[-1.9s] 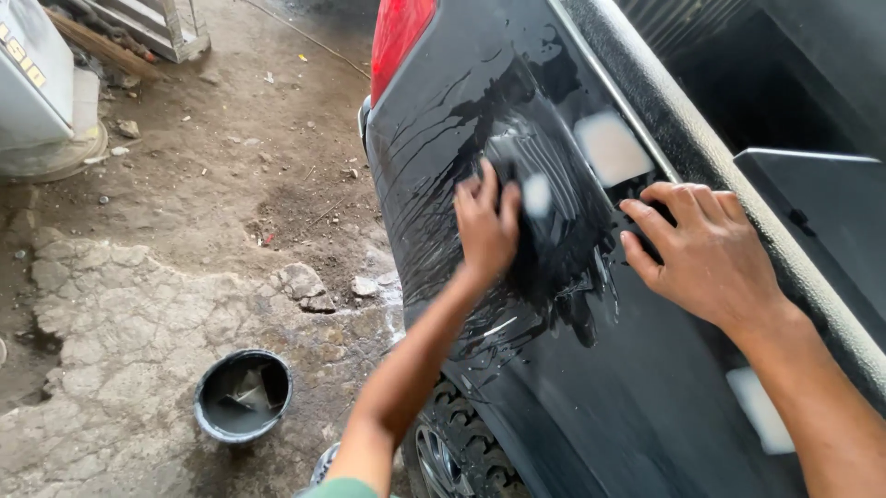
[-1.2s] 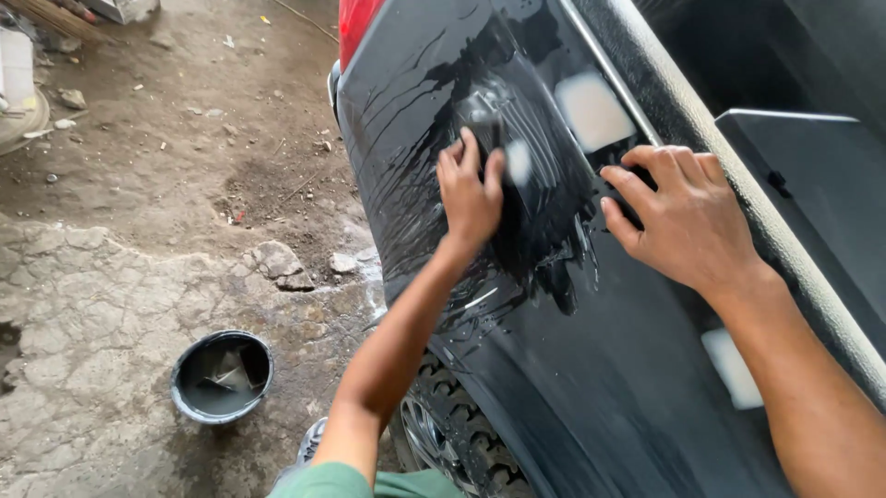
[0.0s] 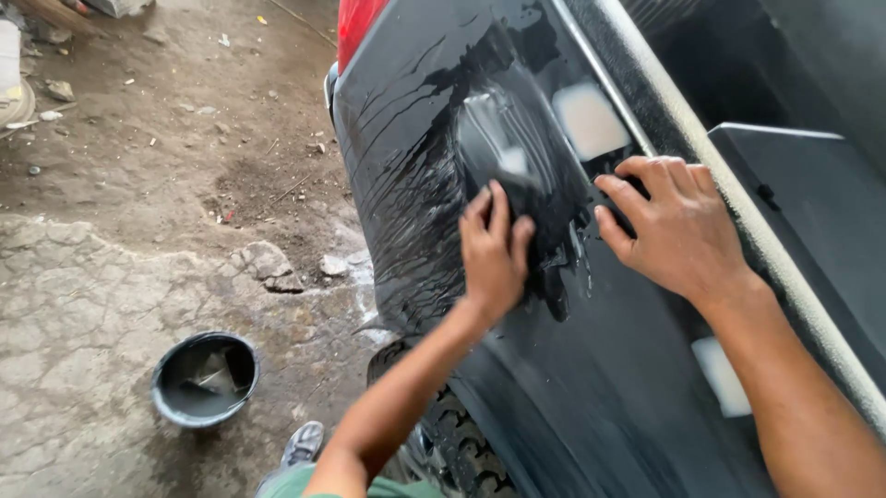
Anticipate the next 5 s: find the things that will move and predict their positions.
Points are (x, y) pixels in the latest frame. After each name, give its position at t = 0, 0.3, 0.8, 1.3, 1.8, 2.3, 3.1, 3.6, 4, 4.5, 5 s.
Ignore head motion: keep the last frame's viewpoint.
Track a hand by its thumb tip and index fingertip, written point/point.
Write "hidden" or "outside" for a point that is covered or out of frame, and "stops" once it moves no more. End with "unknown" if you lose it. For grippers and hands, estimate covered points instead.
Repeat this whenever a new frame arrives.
black sanding block wrapped in sandpaper: (515, 198) (493, 153) (507, 176) (505, 96) (514, 149) (529, 194) (500, 137) (493, 143) (500, 156) (524, 202) (482, 113)
left hand: (526, 222)/(496, 185) (507, 169)/(478, 134) (509, 202)/(488, 163) (509, 140)/(488, 97) (518, 179)/(500, 133) (527, 222)/(509, 182) (509, 166)/(487, 122) (506, 165)/(478, 126) (514, 182)/(485, 144) (527, 220)/(502, 178) (500, 153)/(472, 115)

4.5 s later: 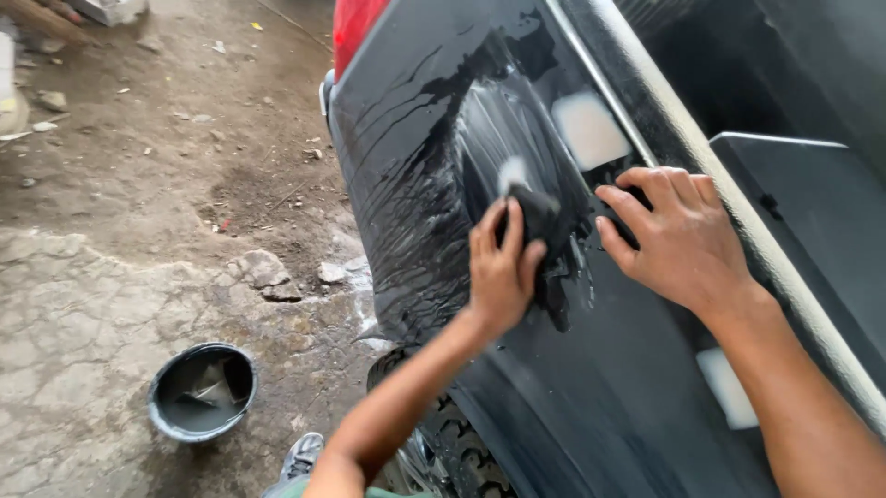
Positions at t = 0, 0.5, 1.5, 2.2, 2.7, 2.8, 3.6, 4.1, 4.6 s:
black sanding block wrapped in sandpaper: (533, 217) (490, 128) (583, 232) (644, 209) (648, 211) (650, 211) (663, 200) stops
left hand: (535, 235)/(511, 193) (508, 168)/(479, 129) (576, 262)/(535, 205) (546, 161)/(497, 114) (575, 217)/(514, 171) (583, 244)/(524, 193) (562, 253)/(523, 168) (544, 268)/(513, 188) (591, 300)/(553, 209)
right hand: (603, 221)/(605, 191) (602, 224)/(605, 195) (605, 250)/(610, 184) (637, 204)/(659, 175) (639, 203)/(664, 184) (640, 206)/(664, 185) (655, 198)/(675, 185) (653, 198)/(672, 188) (659, 196)/(680, 183)

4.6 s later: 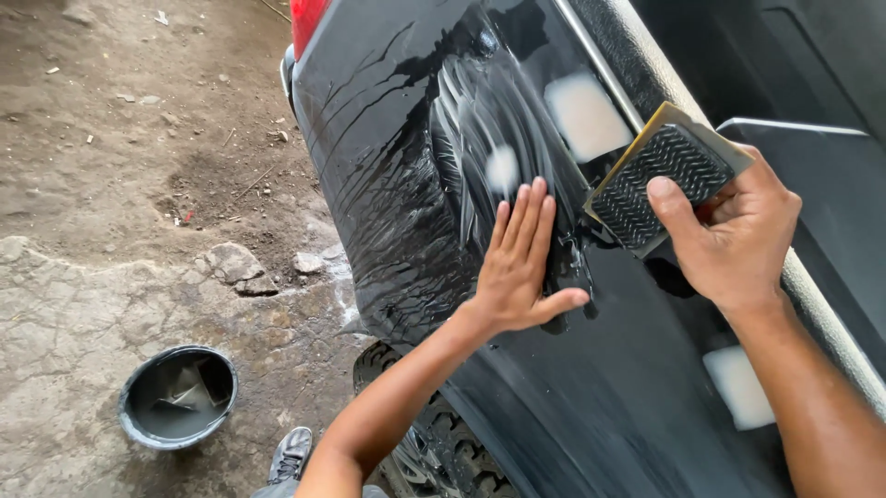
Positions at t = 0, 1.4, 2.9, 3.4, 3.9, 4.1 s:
black sanding block wrapped in sandpaper: (664, 180) (633, 200) (444, 304) outside (177, 451) (187, 406)
left hand: (587, 292)/(542, 195) (631, 243)/(605, 194) (451, 327)/(424, 295) (247, 496)/(228, 485) (182, 454)/(173, 446) (195, 407)/(177, 400)
right hand: (660, 179)/(682, 163) (622, 237)/(651, 172) unknown

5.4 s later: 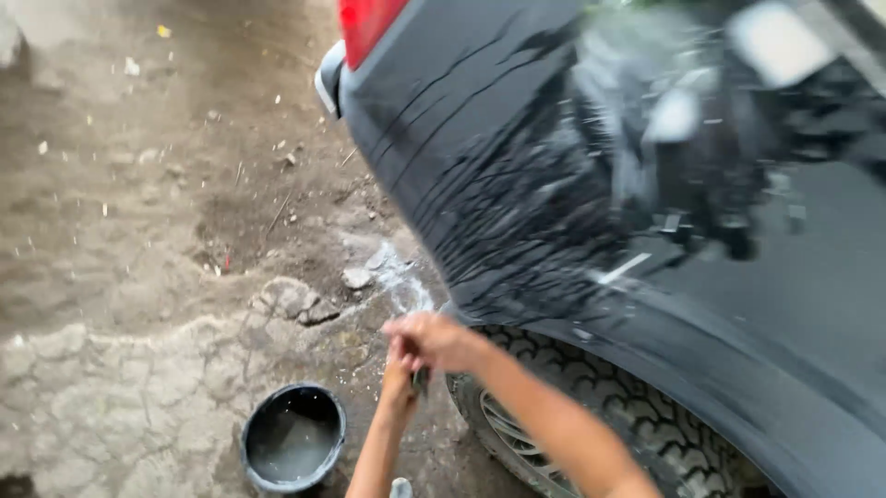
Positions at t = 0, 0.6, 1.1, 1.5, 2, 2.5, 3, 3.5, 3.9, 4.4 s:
black sanding block wrapped in sandpaper: (421, 376) (673, 123) (653, 118) (652, 156) (636, 57) (647, 133) (632, 57) (642, 115) (605, 55) (636, 137)
left hand: (400, 341)/(407, 332) (677, 132)/(665, 92) (653, 145)/(651, 101) (641, 154)/(646, 113) (636, 112)/(646, 62) (649, 149)/(661, 105) (638, 109)/(645, 61) (647, 144)/(667, 100) (622, 109)/(628, 65) (627, 137)/(614, 100)
right hand: (389, 327)/(397, 346) (775, 80)/(785, 72) (764, 74)/(784, 75) (755, 80)/(770, 81) (749, 81)/(767, 80) (753, 83)/(769, 81) (751, 84)/(768, 85) (751, 88)/(765, 87) (750, 89)/(766, 87) (756, 83)/(770, 84)

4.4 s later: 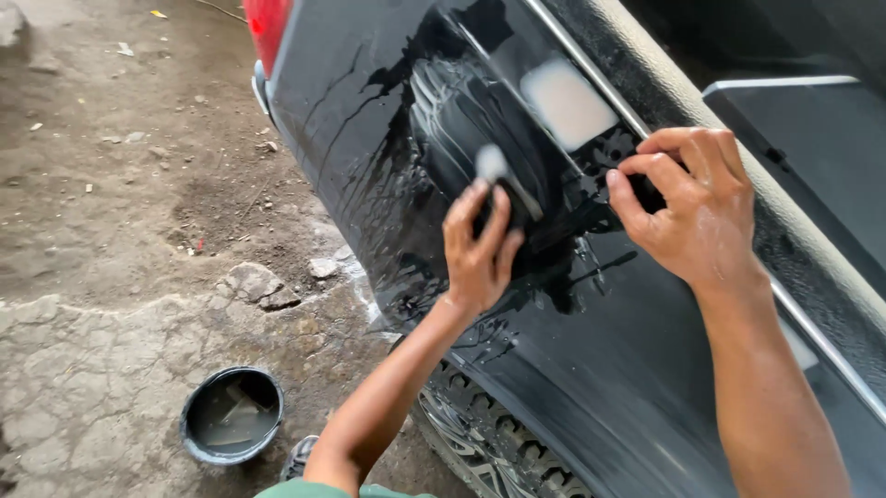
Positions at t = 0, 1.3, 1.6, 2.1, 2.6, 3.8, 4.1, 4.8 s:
black sanding block wrapped in sandpaper: (505, 209) (465, 189) (474, 121) (519, 178) (499, 138) (446, 144) (507, 197) (501, 191)
left hand: (499, 206)/(479, 169) (481, 194)/(457, 154) (493, 183)/(477, 140) (527, 194)/(517, 151) (524, 187)/(512, 142) (465, 165)/(444, 126) (510, 205)/(494, 166) (505, 196)/(495, 154)

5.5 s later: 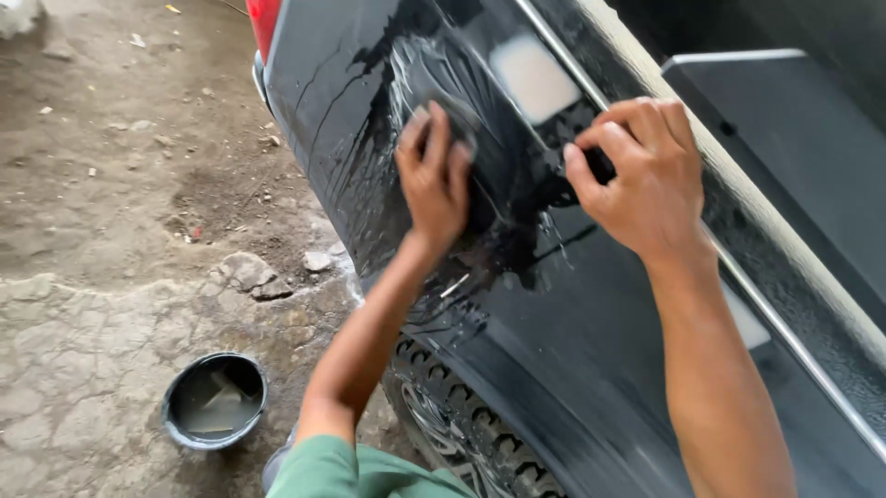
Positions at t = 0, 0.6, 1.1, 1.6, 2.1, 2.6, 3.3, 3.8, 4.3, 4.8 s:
black sanding block wrapped in sandpaper: (448, 134) (484, 220) (413, 174) (494, 191) (494, 160) (453, 118) (425, 128) (467, 178) (485, 172) (451, 119)
left hand: (466, 157)/(442, 120) (485, 216)/(453, 184) (426, 172)/(390, 145) (494, 192)/(459, 154) (503, 177)/(471, 140) (478, 146)/(444, 109) (451, 141)/(415, 120) (473, 172)/(433, 150) (489, 188)/(452, 154) (470, 170)/(442, 136)
right hand: (576, 150)/(588, 157) (556, 147)/(576, 139) (541, 148)/(557, 132) (598, 194)/(614, 174) (594, 200)/(615, 189) (594, 202)/(614, 192) (593, 199)/(613, 191) stops

